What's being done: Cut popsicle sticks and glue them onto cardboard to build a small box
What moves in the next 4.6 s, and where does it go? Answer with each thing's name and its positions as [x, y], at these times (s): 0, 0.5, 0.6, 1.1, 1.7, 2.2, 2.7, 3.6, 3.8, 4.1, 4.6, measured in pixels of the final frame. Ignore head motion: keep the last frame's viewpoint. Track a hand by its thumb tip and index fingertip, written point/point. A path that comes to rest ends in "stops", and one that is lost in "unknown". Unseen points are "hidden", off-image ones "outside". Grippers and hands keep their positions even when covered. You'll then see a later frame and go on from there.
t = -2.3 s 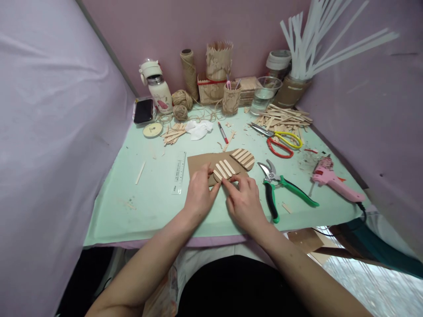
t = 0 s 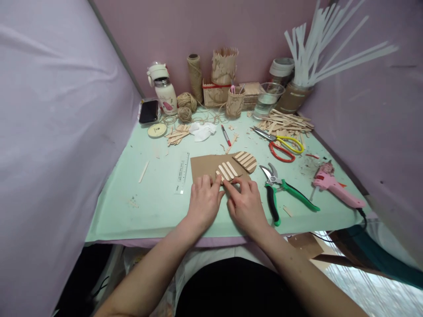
short popsicle stick piece: [220, 177] [219, 177] [219, 177] [219, 177] [219, 177] [219, 177] [219, 177] [229, 188] [236, 195] stops
left hand: [221, 190]/[220, 175] [222, 191]/[220, 176] [222, 192]/[219, 175] [222, 192]/[219, 177] [222, 192]/[219, 177] [221, 192]/[218, 176] [220, 191]/[219, 176] [225, 182]/[227, 182] [241, 189]/[237, 188] stops
right hand: [232, 195]/[223, 179] [227, 187]/[223, 179] [228, 184]/[224, 176] [227, 183]/[214, 176] [226, 183]/[215, 177] [230, 182]/[215, 164] [231, 182]/[221, 169] [232, 193]/[224, 180] [237, 197]/[232, 185] [260, 200]/[282, 171] [263, 197]/[279, 177]

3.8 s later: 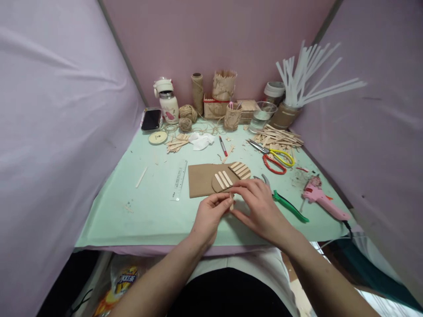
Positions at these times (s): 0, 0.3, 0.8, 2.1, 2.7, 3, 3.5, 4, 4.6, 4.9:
short popsicle stick piece: [231, 203] [233, 202] [232, 202] hidden [209, 192] [216, 187] [217, 187] [216, 187] stops
green and black pruning shears: [276, 196] [276, 196] [271, 198] [258, 211] stops
left hand: [235, 197]/[232, 197] [236, 197]/[233, 198] [236, 197]/[231, 197] [210, 207]/[216, 204] [211, 199]/[220, 193] [211, 194]/[222, 185] [212, 193]/[222, 184] [214, 195]/[220, 184] [212, 195]/[219, 185] [211, 195]/[218, 185]
right hand: [232, 205]/[228, 193] [254, 210]/[275, 182] [257, 207]/[272, 188] [218, 189]/[213, 184] [224, 189]/[212, 176] [224, 189]/[212, 177] [221, 188]/[214, 182] [222, 189]/[213, 180] [218, 189]/[211, 182] [217, 189]/[212, 183]

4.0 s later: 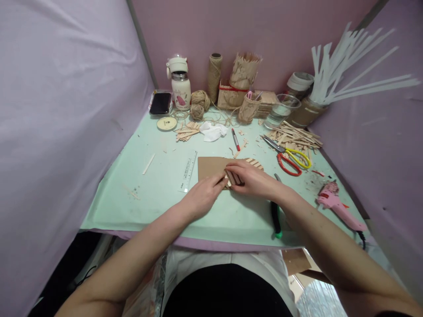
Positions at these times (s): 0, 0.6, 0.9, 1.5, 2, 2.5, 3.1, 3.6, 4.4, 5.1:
left hand: [226, 190]/[233, 180] [223, 190]/[229, 180] [221, 190]/[229, 180] [223, 197]/[226, 181] stops
right hand: [234, 184]/[224, 175] [229, 184]/[222, 176] [228, 184]/[223, 177] [230, 184]/[224, 178] [229, 184]/[223, 177] [229, 184]/[223, 177] [232, 186]/[225, 165] [228, 185]/[222, 176] stops

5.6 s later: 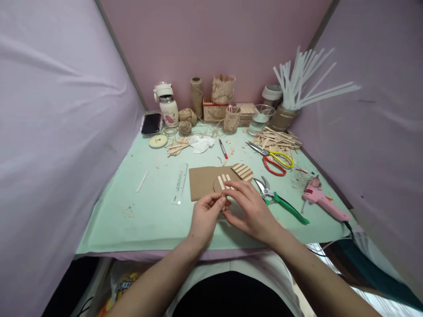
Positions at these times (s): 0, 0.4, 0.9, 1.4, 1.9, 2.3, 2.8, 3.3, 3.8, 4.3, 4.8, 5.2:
short popsicle stick piece: [224, 201] [228, 203] [234, 210] [230, 209] [227, 207] [224, 206] [217, 204] [217, 207] [217, 210] [219, 213] [224, 209] [222, 212]
green and black pruning shears: [273, 198] [269, 200] [267, 218] [244, 216] [236, 202] [261, 197] [243, 220] [243, 223] [245, 226] [248, 230] [254, 225] [252, 229]
left hand: [225, 196]/[227, 196] [228, 200]/[228, 201] [234, 208]/[234, 211] [255, 238]/[253, 243] [241, 219]/[243, 222] [226, 203]/[225, 207] [222, 204]/[226, 205] [220, 209]/[226, 210] [221, 212]/[227, 212] [223, 215]/[228, 217] [228, 212]/[229, 214] [225, 218]/[231, 215]
right hand: [227, 208]/[222, 191] [258, 212]/[273, 192] [263, 233]/[262, 200] [242, 233]/[246, 203] [235, 230]/[252, 190] [257, 221]/[250, 193] [262, 248]/[244, 211] [265, 254]/[246, 215] [269, 256]/[247, 218] [272, 256]/[249, 223] [277, 252]/[254, 216] [276, 253]/[254, 218]

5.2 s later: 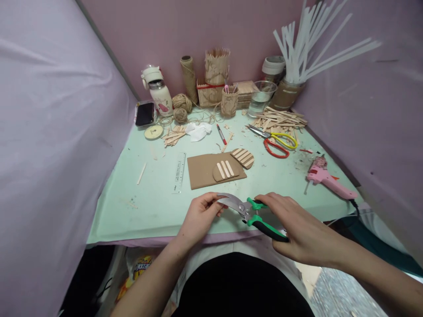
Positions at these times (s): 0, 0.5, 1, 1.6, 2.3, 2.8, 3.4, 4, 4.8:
short popsicle stick piece: [221, 198] [220, 199] [218, 199] [216, 191] [210, 193] [210, 195] [211, 196] [220, 191] [215, 196]
green and black pruning shears: [251, 212] [250, 214] [251, 213] [241, 207] [235, 211] [237, 214] [238, 215] [247, 208] [245, 214]
left hand: [223, 203]/[230, 200] [223, 202]/[228, 200] [225, 201]/[228, 204] [222, 190]/[221, 193] [222, 194]/[217, 193] [219, 196]/[219, 198] [219, 198]/[221, 198] [223, 196]/[222, 193] [221, 199]/[226, 198]
right hand: [276, 233]/[253, 202] [276, 235]/[252, 205] [275, 233]/[253, 206] [255, 233]/[244, 199] [248, 235]/[240, 202] [252, 237]/[242, 205] [256, 238]/[243, 206] [264, 235]/[249, 202] [264, 238]/[247, 208]

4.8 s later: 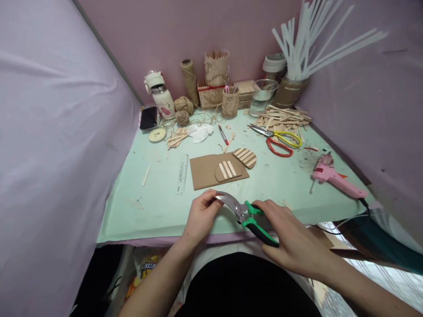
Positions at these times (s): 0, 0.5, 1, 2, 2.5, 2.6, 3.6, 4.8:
short popsicle stick piece: [217, 196] [225, 188] [227, 196] [236, 205] [241, 210] [232, 205] [217, 196] [220, 200]
green and black pruning shears: [247, 214] [276, 171] [274, 168] stops
pink hot glue gun: [332, 177] [332, 177] [332, 177] [332, 177] [332, 177] [332, 177] hidden [275, 218]
left hand: [223, 199]/[228, 198] [228, 192]/[225, 187] [228, 189]/[223, 187] [247, 218]/[243, 206] [241, 217]/[236, 196] [232, 210]/[228, 189] [216, 205]/[210, 182] [221, 211]/[212, 183]
right hand: [267, 237]/[250, 207] [270, 185]/[283, 165] [247, 192]/[250, 168] [247, 218]/[240, 215] [262, 209]/[258, 194] [300, 184]/[299, 170] unknown

